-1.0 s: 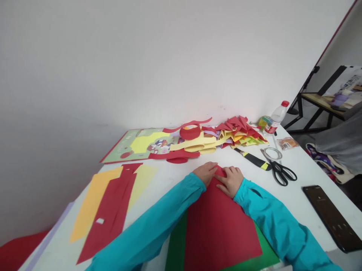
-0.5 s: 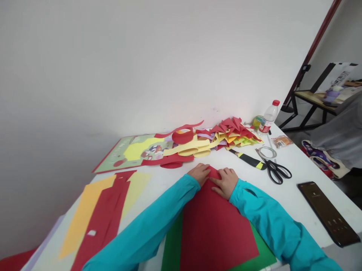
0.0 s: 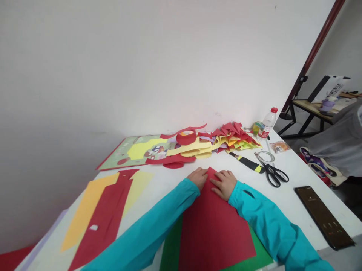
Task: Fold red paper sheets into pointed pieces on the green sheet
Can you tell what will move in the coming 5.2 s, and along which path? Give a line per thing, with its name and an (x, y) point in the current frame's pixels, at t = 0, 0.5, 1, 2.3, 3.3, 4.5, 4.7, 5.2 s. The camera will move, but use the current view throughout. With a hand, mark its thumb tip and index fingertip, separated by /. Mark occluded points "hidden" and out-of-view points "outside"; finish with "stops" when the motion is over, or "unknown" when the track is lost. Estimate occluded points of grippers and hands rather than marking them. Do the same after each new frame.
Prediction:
left hand: (205, 179)/(207, 178) (206, 181)/(210, 175) (206, 182)/(211, 172) (205, 188)/(209, 178) (205, 188)/(209, 176) (208, 190)/(213, 175) (206, 188)/(211, 174) (198, 194)/(202, 186)

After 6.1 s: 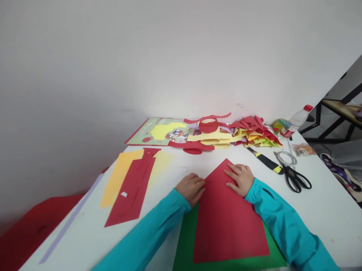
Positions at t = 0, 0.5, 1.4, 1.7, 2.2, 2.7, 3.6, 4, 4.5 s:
left hand: (204, 188)/(207, 185) (221, 176)/(219, 167) (231, 181)/(230, 173) (232, 181)/(230, 172) (231, 181)/(228, 172) (231, 178)/(229, 166) (231, 177)/(229, 167) (230, 178)/(228, 165) (230, 178)/(228, 169)
right hand: (227, 184)/(225, 170) (229, 181)/(228, 166) (231, 169)/(227, 163) (229, 165)/(225, 158) (230, 168)/(226, 159) (236, 170)/(232, 162) (242, 174)/(237, 169) (231, 165)/(226, 159) (232, 166)/(226, 157)

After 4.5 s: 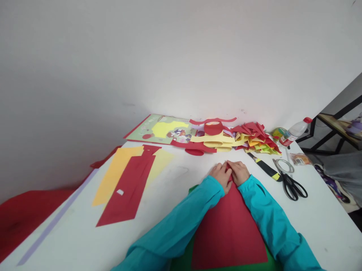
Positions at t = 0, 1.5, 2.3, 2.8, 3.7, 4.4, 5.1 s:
red paper sheet with pointed top: (228, 221) (229, 221) (228, 221) (228, 221) (226, 212) stops
left hand: (230, 182)/(229, 173) (226, 187)/(223, 176) (210, 202)/(209, 190) (208, 193)/(208, 186) (229, 193)/(230, 177) (227, 191)/(228, 179) (227, 199)/(225, 181)
right hand: (232, 170)/(227, 161) (229, 169)/(226, 161) (230, 169)/(227, 161) (230, 169)/(227, 161) (230, 165)/(227, 159) (225, 169)/(227, 158) (225, 169)/(227, 158)

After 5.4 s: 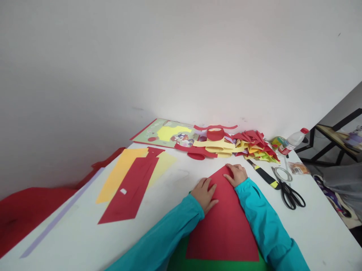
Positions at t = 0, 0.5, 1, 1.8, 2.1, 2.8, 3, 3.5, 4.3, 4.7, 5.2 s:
left hand: (217, 201)/(215, 185) (229, 189)/(224, 175) (229, 188)/(225, 171) (230, 186)/(226, 172) (229, 188)/(225, 173) (212, 206)/(207, 187) (207, 207)/(204, 190) (226, 191)/(227, 180) (228, 183)/(227, 173) stops
right hand: (224, 175)/(227, 164) (226, 174)/(227, 165) (227, 173)/(225, 164) (228, 173)/(225, 164) (227, 173)/(225, 164) (227, 173)/(225, 164) (227, 173)/(225, 164) (227, 173)/(225, 164) (230, 172)/(227, 164) stops

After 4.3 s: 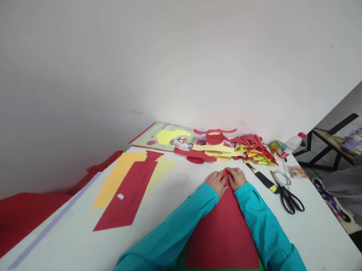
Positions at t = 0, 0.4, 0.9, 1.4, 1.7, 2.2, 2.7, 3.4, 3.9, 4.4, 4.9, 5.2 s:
right hand: (229, 176)/(226, 168) (228, 175)/(224, 167) (228, 173)/(226, 162) (228, 174)/(226, 162) (228, 174)/(225, 164) (234, 177)/(236, 174) (239, 190)/(241, 190) (226, 200)/(223, 195) (227, 200)/(225, 188) stops

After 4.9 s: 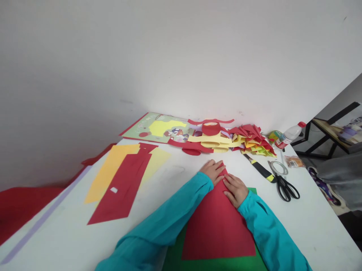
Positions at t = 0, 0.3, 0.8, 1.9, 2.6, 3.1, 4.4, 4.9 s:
left hand: (223, 177)/(225, 165) (223, 177)/(225, 165) (222, 178)/(224, 169) (223, 175)/(225, 165) (223, 174)/(225, 165) (222, 175)/(224, 165) (223, 185)/(224, 164) (224, 190)/(223, 166)

